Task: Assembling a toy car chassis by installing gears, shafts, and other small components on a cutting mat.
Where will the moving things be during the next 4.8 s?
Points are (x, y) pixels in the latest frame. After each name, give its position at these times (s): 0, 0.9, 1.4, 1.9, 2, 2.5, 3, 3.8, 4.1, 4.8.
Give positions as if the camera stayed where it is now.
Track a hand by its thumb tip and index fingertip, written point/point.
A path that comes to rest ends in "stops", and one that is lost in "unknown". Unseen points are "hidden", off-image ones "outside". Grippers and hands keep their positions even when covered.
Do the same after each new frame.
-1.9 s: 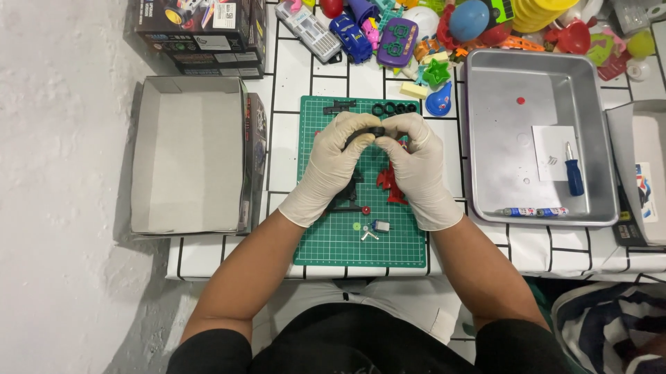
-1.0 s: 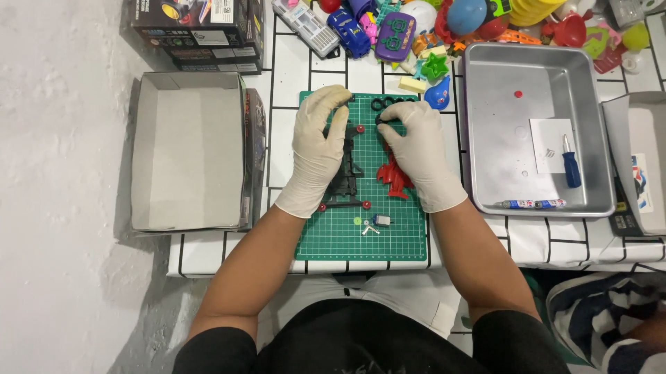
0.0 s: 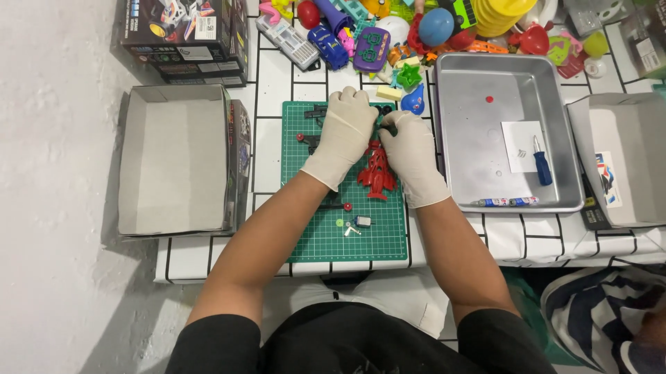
black toy wheel: (353, 115) (350, 122) (353, 124) (353, 124) (351, 122) (366, 123) hidden hidden hidden hidden
left hand: (360, 132)/(368, 121) (347, 124)/(350, 109) (355, 130)/(352, 109) (355, 126)/(354, 114) (354, 123)/(349, 108) (338, 116)/(343, 109) (359, 116)/(359, 105) (342, 112)/(342, 96) (348, 116)/(349, 102) (351, 123)/(352, 107)
right hand: (384, 133)/(382, 123) (349, 128)/(354, 116) (352, 131)/(358, 112) (355, 129)/(357, 119) (355, 127)/(360, 106) (366, 127)/(369, 116) (393, 122)/(387, 109) (352, 123)/(358, 109) (351, 122)/(357, 111) (355, 126)/(360, 110)

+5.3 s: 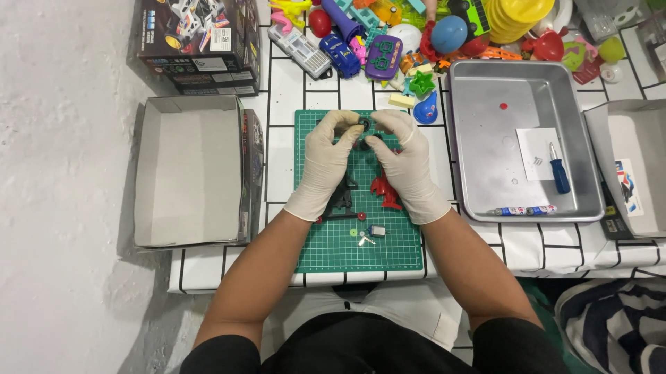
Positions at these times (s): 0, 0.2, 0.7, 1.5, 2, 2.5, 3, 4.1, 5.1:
black toy wheel: (381, 119) (381, 119) (381, 119) (367, 111) (357, 127) (359, 125) (367, 129) (380, 127) (373, 131)
left hand: (364, 126)/(360, 118) (358, 121)/(362, 118) (352, 117)/(356, 112) (370, 108)/(367, 97) (350, 124)/(353, 119) (361, 131)/(359, 118) (364, 133)/(364, 117) (309, 114)/(314, 96) (318, 115)/(323, 115)
right hand: (364, 137)/(372, 114) (369, 129)/(373, 117) (399, 120)/(386, 112) (382, 122)/(385, 107) (359, 137)/(364, 124) (358, 137)/(365, 120) (364, 136)/(372, 121) (380, 129)/(379, 123) (374, 129)/(373, 130)

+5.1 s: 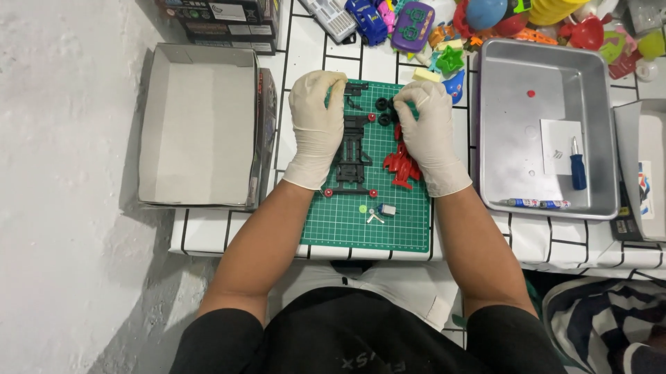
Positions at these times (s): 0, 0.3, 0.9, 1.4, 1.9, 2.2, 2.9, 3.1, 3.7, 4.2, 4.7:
left hand: (341, 80)/(346, 82) (359, 90)/(364, 90) (377, 227)/(376, 215) (373, 226)/(372, 217) (374, 224)/(370, 219) (374, 223)/(370, 218) (377, 220)/(377, 209) (366, 212)/(367, 210) (335, 140)/(337, 128) (345, 126)/(346, 120) (343, 115)/(349, 108)
right hand: (397, 103)/(396, 103) (415, 99)/(410, 101) (396, 182)/(387, 184) (404, 214)/(396, 212) (385, 221)/(387, 218) (391, 222)/(393, 222) (376, 218)/(373, 214) (363, 216)/(368, 196) (376, 130)/(372, 122) (349, 135)/(346, 127) (360, 128)/(360, 125)

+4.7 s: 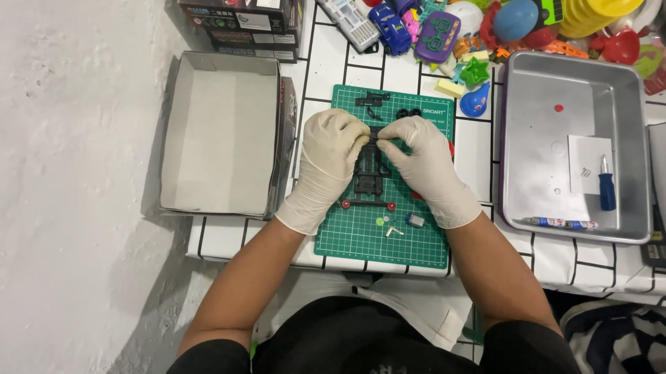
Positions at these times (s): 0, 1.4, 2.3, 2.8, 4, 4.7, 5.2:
black toy car chassis with red rollers: (369, 166) (369, 166) (369, 166) (369, 166) (364, 158) (352, 147) (361, 150)
small black switch lever: (374, 114) (374, 114) (374, 114) (374, 114) hidden (380, 115) (410, 116)
left hand: (366, 130)/(372, 123) (360, 155)/(357, 140) (363, 150)/(352, 149) (361, 150)/(350, 150) (362, 133)/(361, 131) (344, 125)/(344, 121) (354, 128)/(352, 122)
right hand: (381, 142)/(381, 139) (377, 148)/(380, 148) (423, 131)/(416, 116) (410, 134)/(400, 121) (392, 129)/(388, 118) (385, 123)/(387, 121) (409, 121)/(410, 114)

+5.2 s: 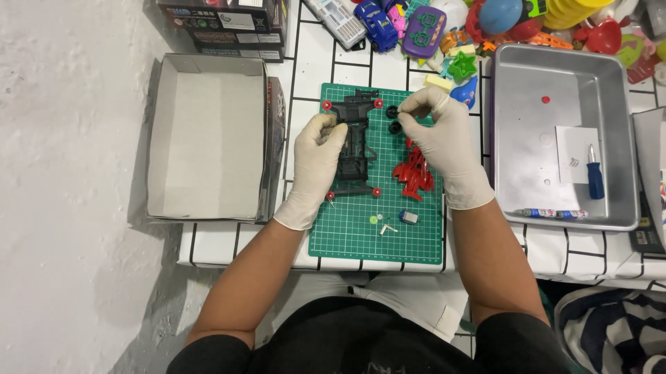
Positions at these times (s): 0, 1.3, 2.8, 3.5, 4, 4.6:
black toy car chassis with red rollers: (353, 146) (357, 151) (340, 143) (353, 153) (355, 156) (357, 171)
black plastic gear cover: hidden hidden hidden (390, 93) (393, 110) (362, 135)
small black switch lever: (401, 111) (359, 126) hidden hidden hidden hidden
left hand: (344, 125)/(343, 119) (352, 129)/(350, 122) (326, 121)/(324, 115) (348, 130)/(340, 122) (347, 135)/(338, 122) (377, 148)/(367, 112)
right hand: (400, 116)/(401, 109) (369, 124)/(364, 125) (381, 111)/(370, 96) (406, 105)/(405, 99) (405, 109)/(398, 96) (372, 140)/(360, 129)

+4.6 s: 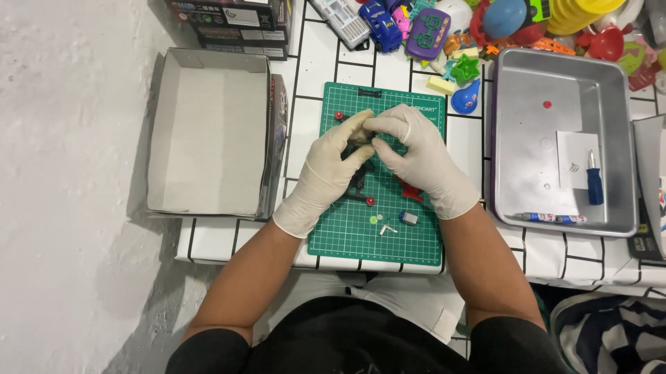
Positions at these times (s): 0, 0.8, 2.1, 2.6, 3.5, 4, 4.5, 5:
black toy car chassis with red rollers: (358, 170) (354, 159) (354, 156) (355, 156) (357, 147) (360, 138) (364, 134) (360, 140)
black plastic gear cover: (364, 135) (359, 129) (355, 126) (355, 126) (357, 119) (362, 113) stops
left hand: (379, 148)/(370, 111) (339, 128)/(349, 116) (346, 128)/(344, 127) (345, 129)/(342, 130) (344, 119)/(342, 117) (350, 116)/(345, 113) (356, 120)/(354, 109) (360, 120)/(352, 115)
right hand: (374, 140)/(363, 129) (376, 136)/(372, 123) (369, 138)/(363, 127) (368, 135)/(361, 128) (371, 127)/(373, 114) (371, 119)/(381, 103) (377, 120)/(383, 109) (369, 126)/(377, 115)

